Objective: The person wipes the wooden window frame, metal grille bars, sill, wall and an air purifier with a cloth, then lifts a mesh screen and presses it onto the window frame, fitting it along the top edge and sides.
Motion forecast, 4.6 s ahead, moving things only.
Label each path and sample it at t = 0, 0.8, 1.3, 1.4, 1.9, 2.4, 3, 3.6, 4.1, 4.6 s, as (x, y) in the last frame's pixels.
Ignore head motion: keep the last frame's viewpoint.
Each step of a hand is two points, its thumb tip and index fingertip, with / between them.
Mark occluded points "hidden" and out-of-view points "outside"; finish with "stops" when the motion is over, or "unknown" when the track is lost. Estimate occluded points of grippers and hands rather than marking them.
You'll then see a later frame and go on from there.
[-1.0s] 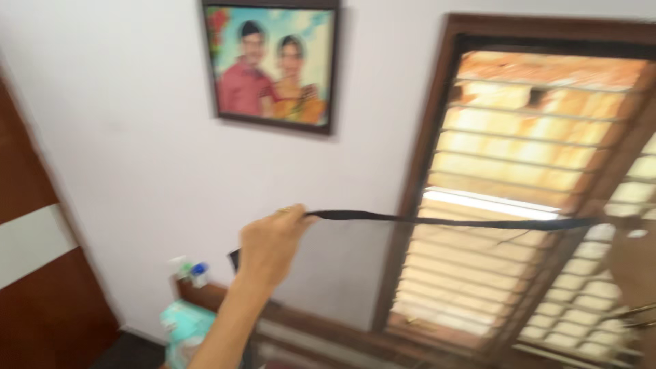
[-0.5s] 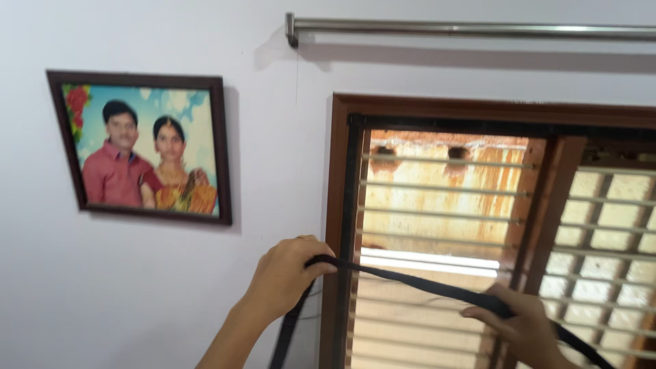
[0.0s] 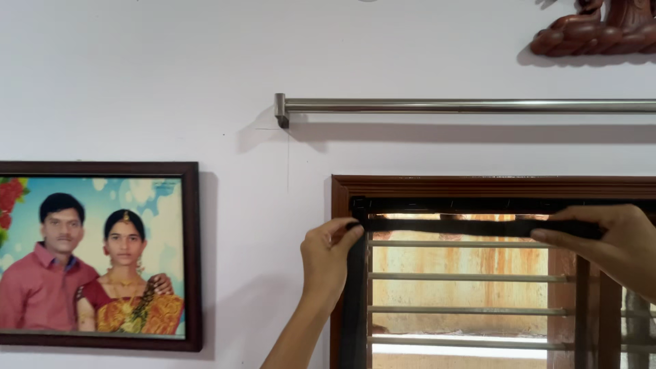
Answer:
black-edged mesh screen: (477, 297) (470, 265) (463, 264) (459, 265) (456, 264) (474, 267) (474, 267) (474, 265) (485, 262) (497, 255)
left hand: (359, 231)/(360, 225) (355, 205)/(350, 206) (354, 208)/(348, 207) (354, 207)/(348, 207) (406, 211)/(435, 192) (456, 246)/(468, 206) (527, 245)/(533, 198) (528, 246)/(540, 198) (599, 248)/(607, 196) (591, 259)/(608, 199)
right hand: (542, 240)/(549, 237) (494, 215)/(515, 210) (485, 212)/(504, 205) (484, 212)/(505, 206) (481, 207)/(498, 213) (540, 217)/(550, 231) (533, 209)/(554, 219) (586, 209)/(611, 205) (625, 219)/outside outside

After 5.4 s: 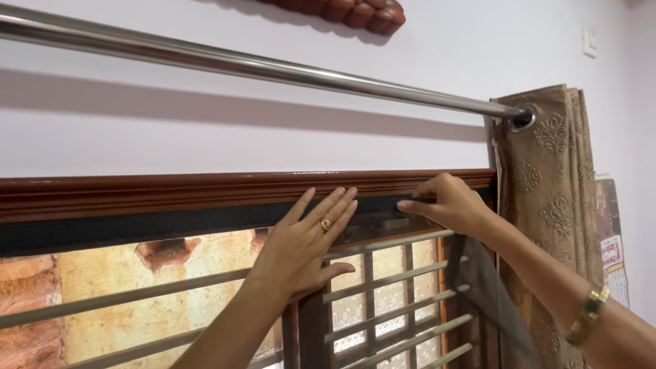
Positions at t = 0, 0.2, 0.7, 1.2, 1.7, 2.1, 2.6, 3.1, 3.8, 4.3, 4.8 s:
black-edged mesh screen: (256, 292) (263, 285) (271, 285) (279, 282) (334, 271) (350, 267) (322, 264) (352, 256) (361, 257) (359, 266) (362, 269)
brown embossed curtain: (549, 225) (549, 225) (549, 225) (549, 225) (549, 225) (563, 202) (555, 202) (556, 205) (561, 207) (557, 216) (557, 216)
left hand: (357, 272)/(356, 202) (356, 273)/(355, 202) (391, 271)/(394, 206) (394, 270)/(393, 209) (434, 257)/(429, 202) (429, 253)/(427, 202) (453, 244)/(453, 197) (466, 239)/(470, 194) (474, 232)/(482, 200) stops
right hand: (399, 210)/(418, 217) (388, 207)/(411, 207) (443, 214)/(462, 227) (430, 207)/(453, 201) (484, 224)/(478, 228) (477, 209)/(475, 195) (465, 200)/(476, 192) (491, 199)/(487, 204) (517, 247)/(524, 217) (493, 243)/(493, 234) (488, 246)/(484, 253)

